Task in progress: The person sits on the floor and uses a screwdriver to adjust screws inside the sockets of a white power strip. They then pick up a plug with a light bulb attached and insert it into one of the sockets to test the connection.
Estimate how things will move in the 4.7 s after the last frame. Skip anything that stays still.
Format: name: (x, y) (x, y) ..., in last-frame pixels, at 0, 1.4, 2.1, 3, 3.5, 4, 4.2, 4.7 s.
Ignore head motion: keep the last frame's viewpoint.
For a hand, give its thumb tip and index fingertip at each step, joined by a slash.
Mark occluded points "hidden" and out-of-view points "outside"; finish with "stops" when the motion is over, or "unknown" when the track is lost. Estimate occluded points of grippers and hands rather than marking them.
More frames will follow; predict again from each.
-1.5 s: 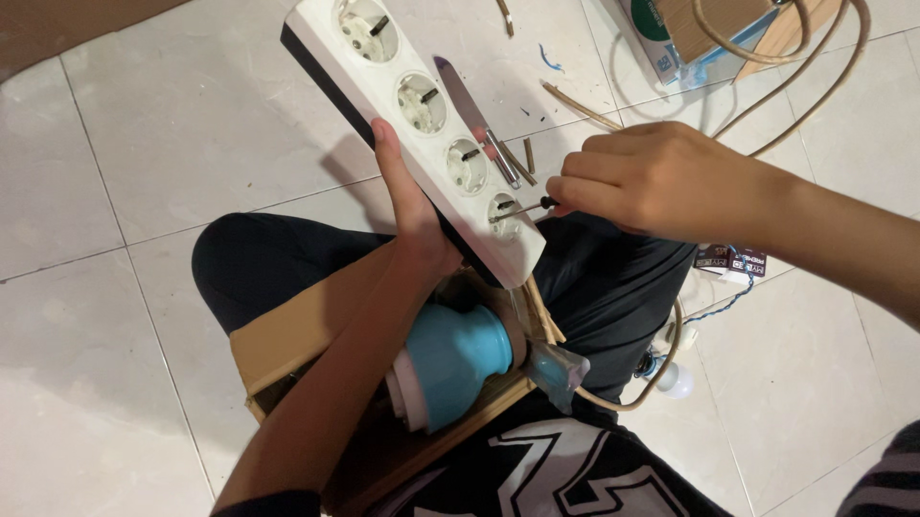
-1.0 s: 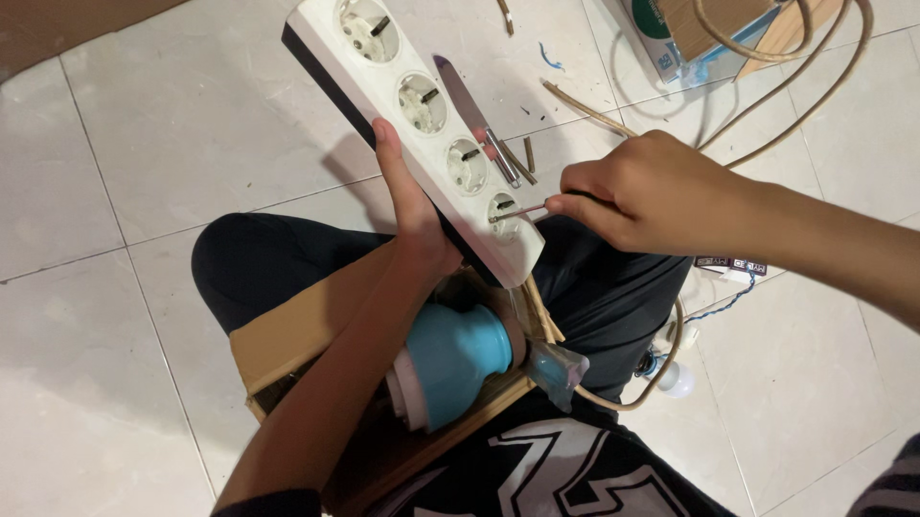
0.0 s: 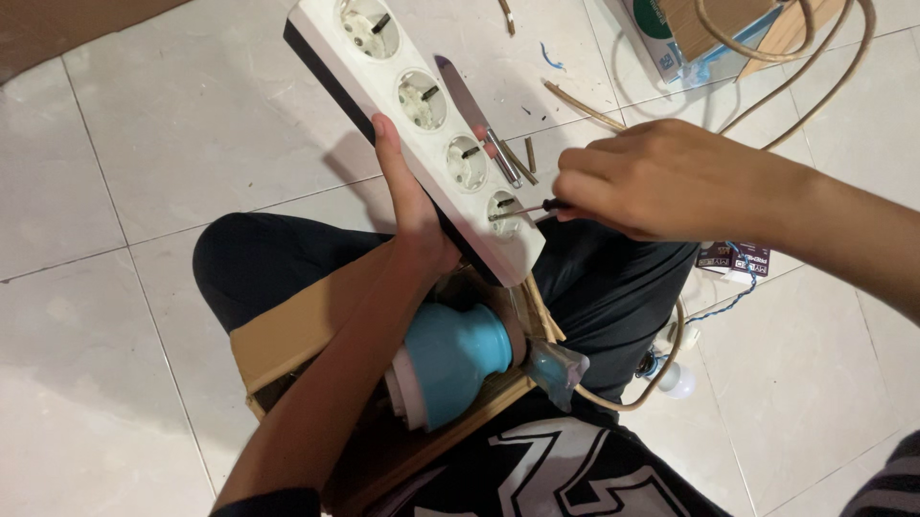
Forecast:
right hand: (570, 224)/(578, 191) (559, 212)/(572, 204) (564, 226)/(568, 220) (564, 225)/(564, 195) (594, 193)/(550, 181) (577, 210)/(573, 180) (577, 215)/(585, 191) (562, 219)/(586, 187)

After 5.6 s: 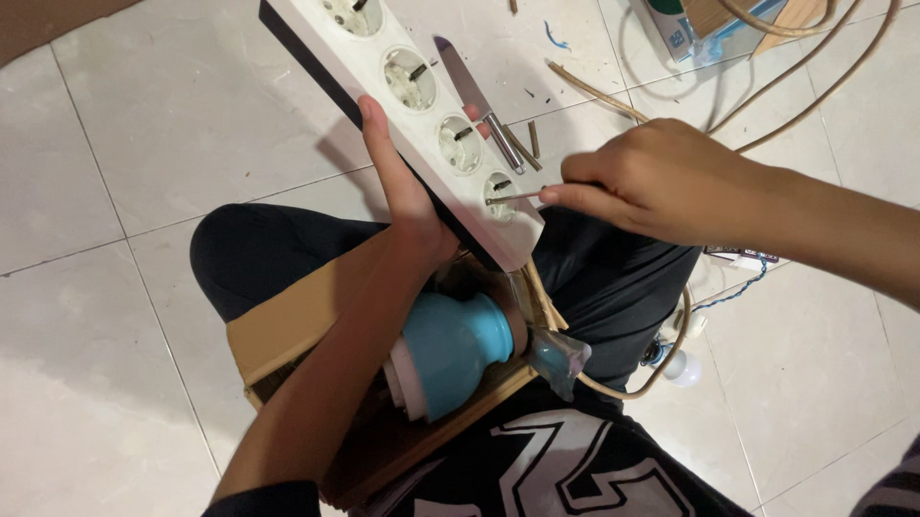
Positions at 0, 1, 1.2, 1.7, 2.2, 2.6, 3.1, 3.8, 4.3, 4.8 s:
black-handled screwdriver: (548, 192) (540, 189) (534, 181) (537, 189) (547, 200) (540, 200) (548, 201) (536, 180) (545, 203) (514, 178)
left hand: (355, 112)/(439, 88) (352, 105)/(445, 87) (354, 105)/(447, 87) (352, 103)/(447, 87) (360, 108)/(461, 98) (359, 105)/(459, 94) (363, 105)/(462, 95) (363, 103)/(458, 95) (374, 104)/(465, 92) (352, 101)/(439, 89)
right hand: (553, 206)/(577, 194) (578, 196)/(566, 175) (579, 179)/(558, 165) (572, 202)/(561, 178) (554, 221)/(567, 194) (584, 186)/(566, 184) (547, 216)/(575, 205) (562, 182)/(554, 164) (538, 199)/(568, 217) (565, 182)/(538, 172)

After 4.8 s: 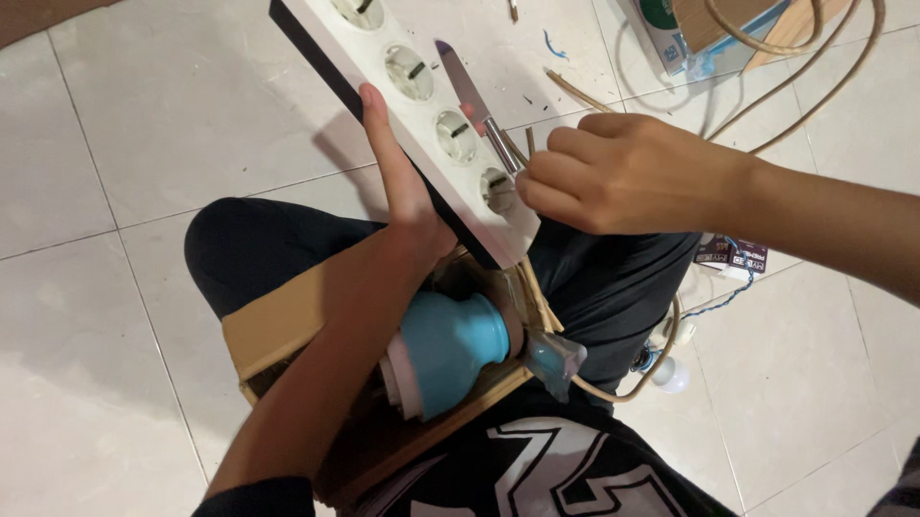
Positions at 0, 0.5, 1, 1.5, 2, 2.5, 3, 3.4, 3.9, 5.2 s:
white four-socket power strip: (418, 103) (407, 88) (400, 91) (411, 85) (402, 88) (421, 96) (421, 96) (423, 92) (413, 92) (430, 109)
black-handled screwdriver: (517, 177) (526, 178) (497, 169) (522, 179) (500, 170) (510, 189) (506, 180) (502, 180) (488, 176) hidden
left hand: (359, 96)/(444, 88) (344, 100)/(433, 71) (335, 93)/(435, 78) (346, 88)/(435, 63) (332, 89)/(437, 74) (354, 87)/(441, 78) (352, 92)/(455, 83) (366, 78)/(452, 82) (347, 92)/(446, 78) (362, 117)/(456, 103)
right hand: (568, 182)/(542, 171) (539, 191)/(538, 193) (544, 181)/(533, 171) (527, 164)/(528, 195) (546, 173)/(546, 161) (521, 189)/(528, 200) (558, 202)/(537, 180) (513, 194)/(512, 201) (532, 189)/(509, 182) (510, 191)/(517, 199)

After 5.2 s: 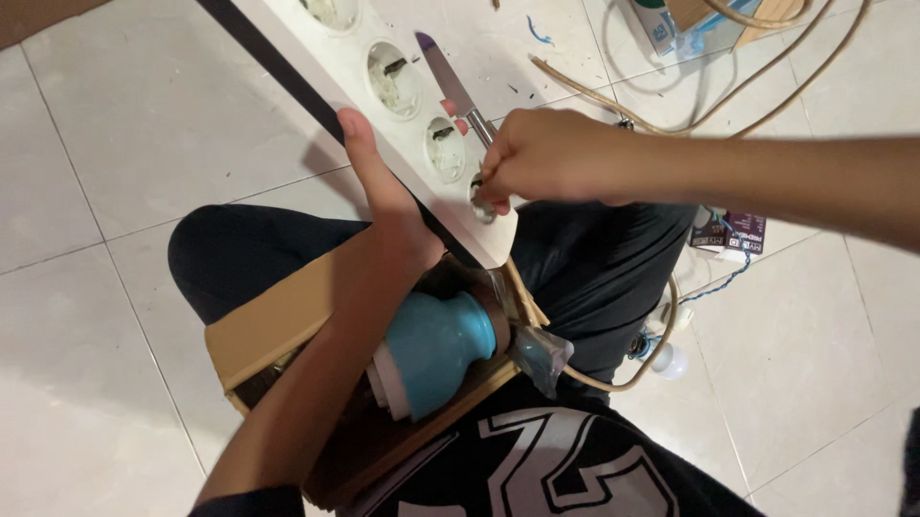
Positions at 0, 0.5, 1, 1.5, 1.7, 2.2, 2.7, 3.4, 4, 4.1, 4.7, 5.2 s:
white four-socket power strip: (402, 112) (387, 107) (396, 114) (410, 110) (405, 111) (400, 111) (404, 115) (347, 118) (341, 125) (330, 121) (330, 166) (339, 161)
black-handled screwdriver: hidden hidden hidden (489, 193) (488, 188) hidden hidden (798, 240) (680, 317) (706, 323) outside (873, 275)
white two-pin plug with twisted blue wire: hidden hidden hidden hidden hidden hidden hidden (671, 320) (668, 316) (693, 315) outside (862, 262)
white light bulb with wire attached: (666, 359) (666, 359) (666, 359) (666, 359) (666, 359) (666, 359) (666, 359) (666, 359) (666, 359) (666, 359) (911, 284) (805, 333)
left hand: (331, 125)/(432, 104) (312, 120)/(406, 87) (322, 122)/(414, 89) (351, 112)/(446, 102) (373, 113)/(440, 102) (395, 117)/(440, 97) (417, 132)/(408, 94) (344, 127)/(336, 87) (317, 107)/(351, 103) (305, 108)/(337, 107) (320, 145)/(337, 164) (335, 153)/(270, 148)
right hand: (489, 192)/(497, 200) (505, 201)/(490, 194) (520, 197)/(508, 186) (494, 192)/(513, 212) (486, 199)/(510, 210) (510, 198)/(514, 193) (488, 198)/(490, 208) (758, 238)/(780, 251) (646, 314)/(673, 323) (674, 305)/(679, 319) (888, 226)/outside (814, 258)/(852, 275)

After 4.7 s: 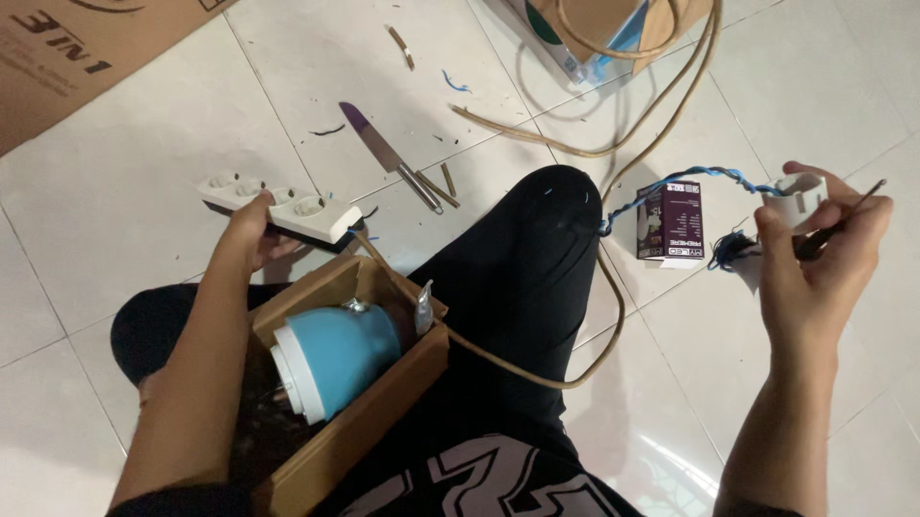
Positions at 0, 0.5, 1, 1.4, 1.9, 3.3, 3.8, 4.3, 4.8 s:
black-handled screwdriver: (838, 224) (776, 261) (773, 307) (739, 335) (761, 335) hidden (910, 361) (798, 338) (703, 319)
white two-pin plug with twisted blue wire: (798, 200) (731, 248) (744, 286) (698, 315) (697, 297) (750, 234) (702, 215) (738, 199) (641, 265)
white light bulb with wire attached: (747, 263) (698, 323) (687, 341) (686, 341) (685, 342) (802, 347) (744, 354) (784, 364) (635, 375)
left hand: (266, 192)/(287, 208) (278, 197)/(219, 199) (421, 176)/(425, 160) (632, 340)/(706, 313) (684, 293)/(693, 269) (721, 282)/(759, 236) (683, 253)/(716, 221) (715, 245)/(755, 205) (634, 302)/(652, 269)
right hand: (766, 211)/(820, 221) (722, 249)/(758, 263) (735, 304)/(764, 310) (701, 337)/(720, 335) (735, 349)/(740, 344) (917, 351)/outside (885, 349)/(875, 397) outside (722, 316)/(689, 339)

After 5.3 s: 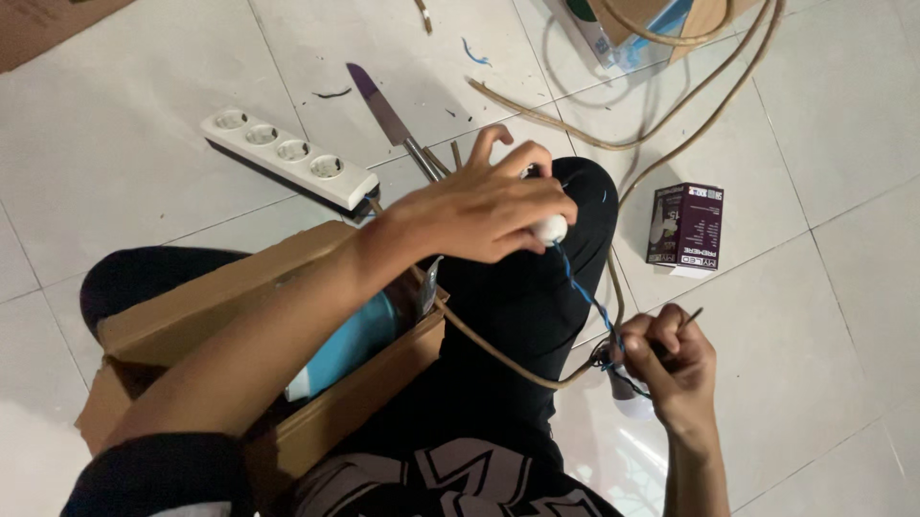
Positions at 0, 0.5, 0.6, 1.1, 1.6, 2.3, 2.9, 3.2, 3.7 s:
black-handled screwdriver: (678, 329) (619, 336) (584, 289) (483, 272) (448, 278) (456, 269) (461, 273) (449, 264) (449, 237)
white two-pin plug with twisted blue wire: (548, 225) (484, 208) (484, 227) (440, 276) (403, 302) (402, 274) (402, 276) (410, 279) (412, 271)
white light bulb with wire attached: (628, 383) (604, 383) (604, 383) hidden hidden hidden hidden hidden hidden
left hand: (536, 247)/(564, 226) (473, 217)/(503, 215) (469, 229)/(504, 249) (368, 284)/(342, 197) (363, 234)/(392, 199) (391, 248)/(382, 222) (380, 241)/(372, 219) (383, 239)/(380, 222) (386, 243)/(383, 226)
right hand: (632, 336)/(667, 351) (593, 345)/(615, 352) (561, 296)/(581, 295) (454, 296)/(484, 294) (441, 306)/(425, 281) (412, 302)/(467, 284) (407, 305)/(472, 292) (432, 286)/(428, 244) (438, 271)/(424, 233)

